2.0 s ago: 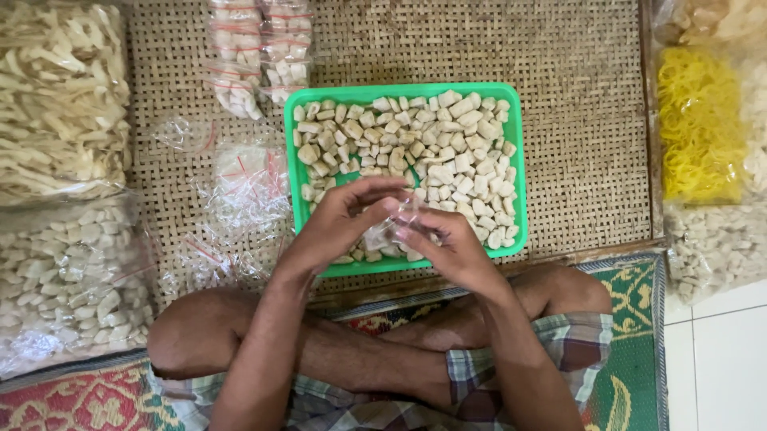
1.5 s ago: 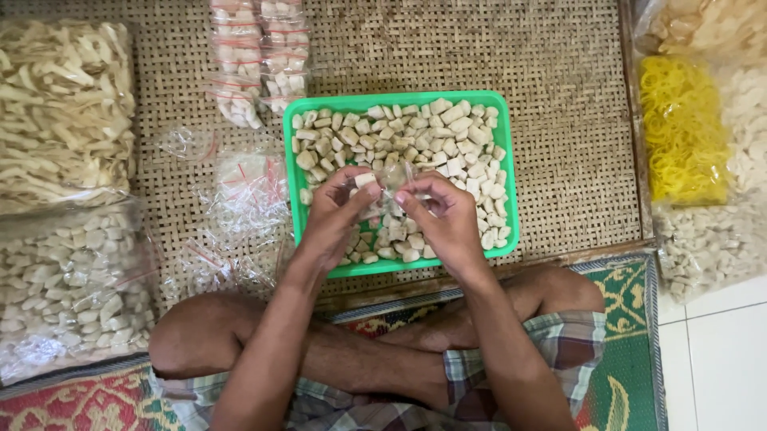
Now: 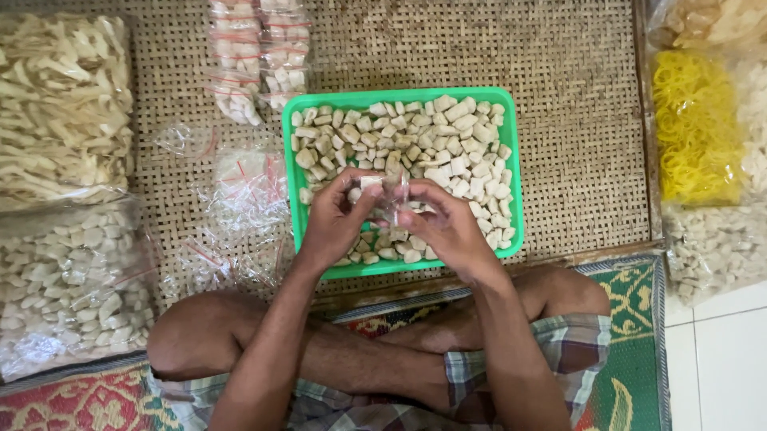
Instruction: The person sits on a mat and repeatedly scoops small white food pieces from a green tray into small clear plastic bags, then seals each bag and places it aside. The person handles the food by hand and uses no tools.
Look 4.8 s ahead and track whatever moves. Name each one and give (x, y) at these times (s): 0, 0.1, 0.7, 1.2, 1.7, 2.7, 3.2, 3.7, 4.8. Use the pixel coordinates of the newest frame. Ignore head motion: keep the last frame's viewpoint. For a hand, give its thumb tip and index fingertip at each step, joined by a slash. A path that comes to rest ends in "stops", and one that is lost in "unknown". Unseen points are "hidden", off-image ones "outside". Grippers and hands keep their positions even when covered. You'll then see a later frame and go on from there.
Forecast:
small clear zip bag: (387, 195) (389, 199) (394, 199) (375, 191) (342, 176) (372, 195) (366, 200) (373, 206) (378, 203)
small white food piece: hidden hidden hidden hidden hidden (407, 196) (384, 203) (383, 204) (387, 195)
left hand: (378, 190)/(383, 181) (379, 195)/(384, 186) (389, 194)/(391, 185) (349, 176)/(359, 176) (308, 163)/(318, 162) (354, 178)/(369, 172) (390, 211)/(371, 173) (385, 218)/(377, 164) (373, 195)/(390, 192)
right hand: (393, 218)/(386, 193) (395, 212)/(396, 209) (411, 204)/(418, 214) (431, 195)/(450, 153) (399, 225)/(398, 210) (415, 203)/(406, 180) (394, 209)/(391, 192) (401, 215)/(403, 169) (394, 207)/(402, 182)

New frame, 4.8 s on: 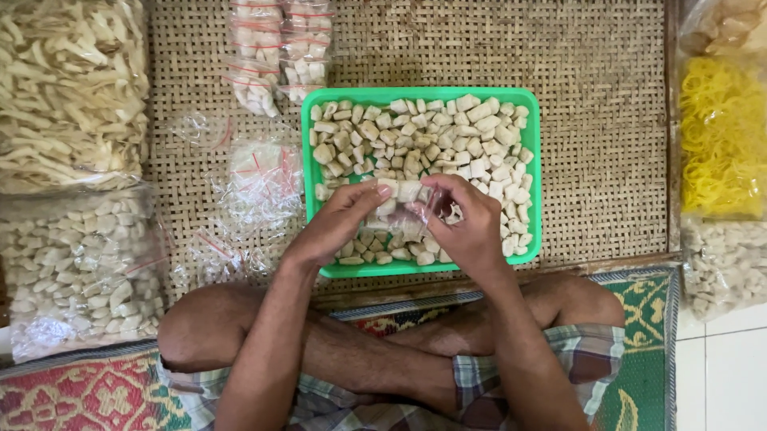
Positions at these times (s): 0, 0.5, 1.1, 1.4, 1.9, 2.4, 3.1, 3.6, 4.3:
small clear zip bag: (399, 199) (372, 168) (373, 172) (385, 180) (392, 202) (391, 204) (368, 176) (369, 176) (386, 199)
small white food piece: (409, 190) (365, 157) (365, 158) (380, 167) (391, 187) (394, 194) (364, 169) (365, 166) (388, 189)
small white food piece: hidden hidden hidden (433, 188) (420, 207) (400, 210) (377, 182) (376, 179) (396, 203)
left hand: (395, 190)/(412, 188) (370, 178)/(356, 141) (377, 178)/(363, 144) (389, 193)/(380, 161) (401, 203)/(393, 179) (402, 228)/(396, 184) (387, 198)/(368, 159) (383, 203)/(364, 162) (402, 230)/(396, 178)
right hand: (414, 203)/(425, 178) (445, 185)/(447, 155) (415, 207)/(418, 195) (436, 199)/(439, 176) (429, 205)/(413, 193) (412, 212)/(416, 205) (422, 222)/(412, 218) (414, 240)/(418, 239) (427, 219)/(429, 204)

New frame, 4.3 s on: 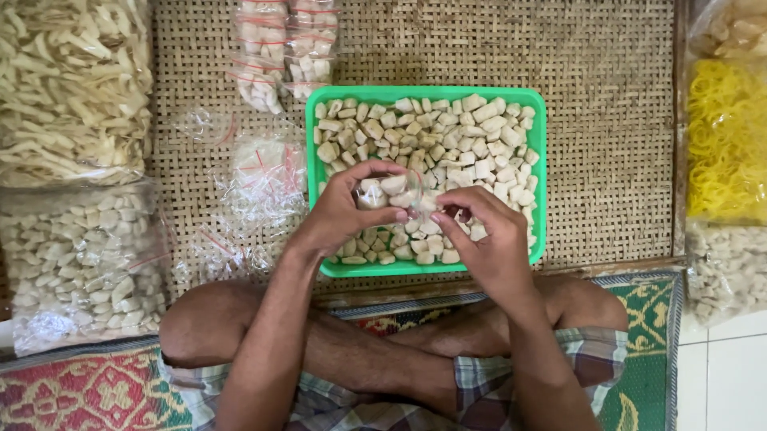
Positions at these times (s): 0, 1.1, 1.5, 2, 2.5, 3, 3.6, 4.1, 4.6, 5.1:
small clear zip bag: (392, 194) (409, 220) (418, 228) (417, 230) (416, 223) (429, 225) (428, 242) (426, 240) (431, 244) (430, 235)
left hand: (408, 226)/(402, 174) (424, 233)/(427, 206) (426, 207)/(436, 205) (438, 237)/(441, 214) (432, 209)/(428, 197) (432, 202)/(432, 203) (434, 211)/(442, 211) (427, 205)/(435, 208) (435, 227)/(439, 216) (437, 245)/(439, 208)
right hand: (433, 215)/(436, 200) (434, 233)/(427, 221) (446, 233)/(442, 215) (443, 250)/(435, 233) (426, 246)/(431, 218) (454, 223)/(452, 220) (452, 245)/(447, 236) (452, 245)/(445, 237) (452, 243)/(442, 224) (456, 231)/(455, 228)

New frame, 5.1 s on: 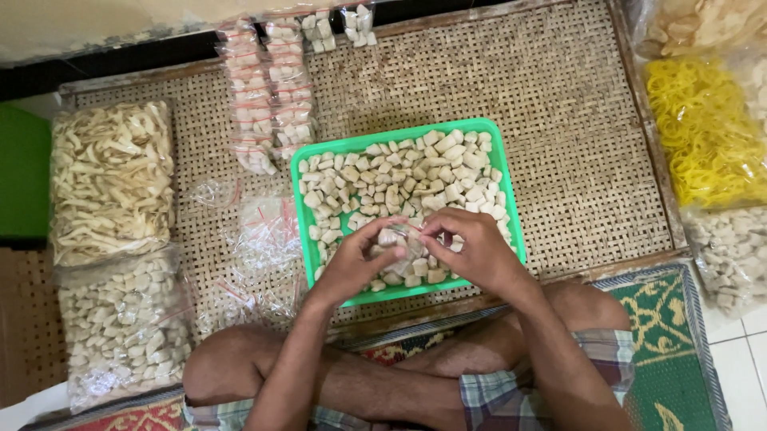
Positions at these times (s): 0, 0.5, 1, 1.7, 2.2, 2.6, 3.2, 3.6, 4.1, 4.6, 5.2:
small clear zip bag: (400, 247) (400, 252) (396, 252) (393, 240) (346, 220) (336, 219) (353, 228) (320, 222) (321, 214) (324, 216) (364, 240)
small white food piece: hidden hidden hidden hidden hidden hidden (419, 199) (398, 242) hidden hidden hidden
left hand: (406, 254)/(408, 223) (403, 255)/(410, 234) (396, 251)/(404, 235) (397, 258)/(393, 231) (326, 212)/(344, 197) (311, 207)/(335, 207) (334, 216)/(353, 221) (294, 203)/(316, 202) (291, 207)/(309, 205) (295, 205)/(313, 202) (350, 219)/(373, 223)
right hand: (422, 241)/(420, 238) (421, 250)/(399, 239) (419, 249)/(405, 247) (428, 226)/(420, 215) (415, 230)/(413, 228) (411, 208)/(415, 208) (427, 206)/(425, 199) (404, 243)/(401, 240) (360, 234)/(356, 225) (353, 238)/(358, 243) (408, 219)/(399, 210)

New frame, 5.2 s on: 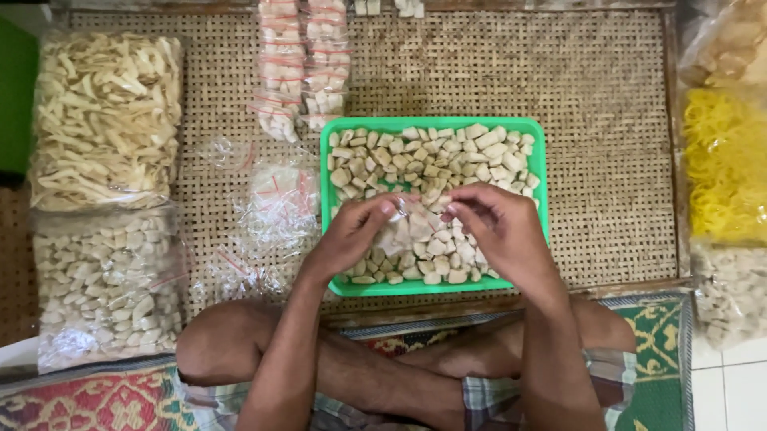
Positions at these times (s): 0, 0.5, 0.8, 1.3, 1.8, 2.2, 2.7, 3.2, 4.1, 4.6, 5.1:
small clear zip bag: (405, 224) (418, 240) (420, 244) (413, 248) (406, 258) (400, 259) (401, 157) outside outside outside outside
left hand: (395, 200)/(415, 207) (408, 218)/(432, 216) (423, 224)/(443, 218) (415, 212)/(420, 219) (421, 211)/(421, 210) (424, 225)/(416, 203) (414, 217)/(408, 194) (425, 229)/(429, 216) (445, 242)/(448, 225) (446, 240)/(447, 226) (452, 242)/(453, 228)
right hand: (452, 209)/(443, 198) (461, 220)/(449, 216) (444, 224)/(437, 225) (431, 214)/(419, 220) (429, 215)/(419, 192) (428, 213)/(425, 207) (447, 131)/(436, 134) outside outside (367, 43)/(372, 53) (362, 41)/(356, 40)

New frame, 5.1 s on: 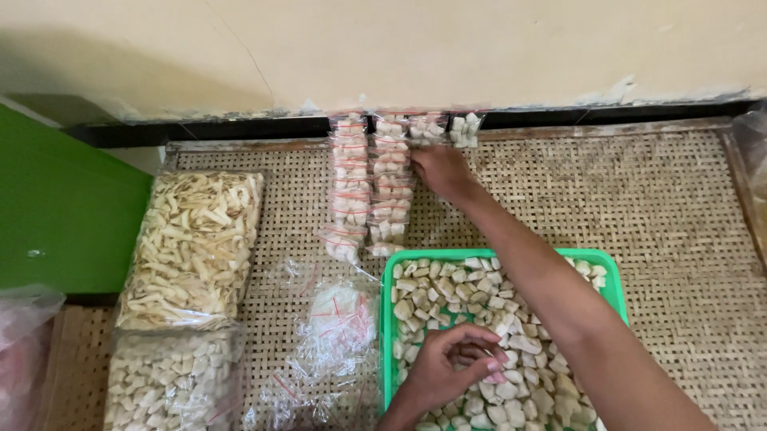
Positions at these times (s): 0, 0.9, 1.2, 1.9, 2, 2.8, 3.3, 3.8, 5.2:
small clear zip bag: hidden hidden hidden hidden hidden (349, 318) (389, 348) (463, 347) (477, 336)
left hand: (500, 362)/(500, 345) (431, 333)/(434, 321) (419, 326)/(421, 314) (398, 346)/(404, 341) (377, 338)/(379, 330) (355, 332)/(355, 328) (386, 354)/(386, 322) (434, 339)/(448, 331) (468, 358)/(463, 355)
right hand: (409, 163)/(404, 161) (459, 344)/(459, 340) (472, 320)/(472, 317) (479, 350)/(477, 348) (489, 356)/(486, 356) (463, 363)/(454, 344) (439, 373)/(429, 329) (484, 346)/(477, 330) (496, 355)/(494, 346)

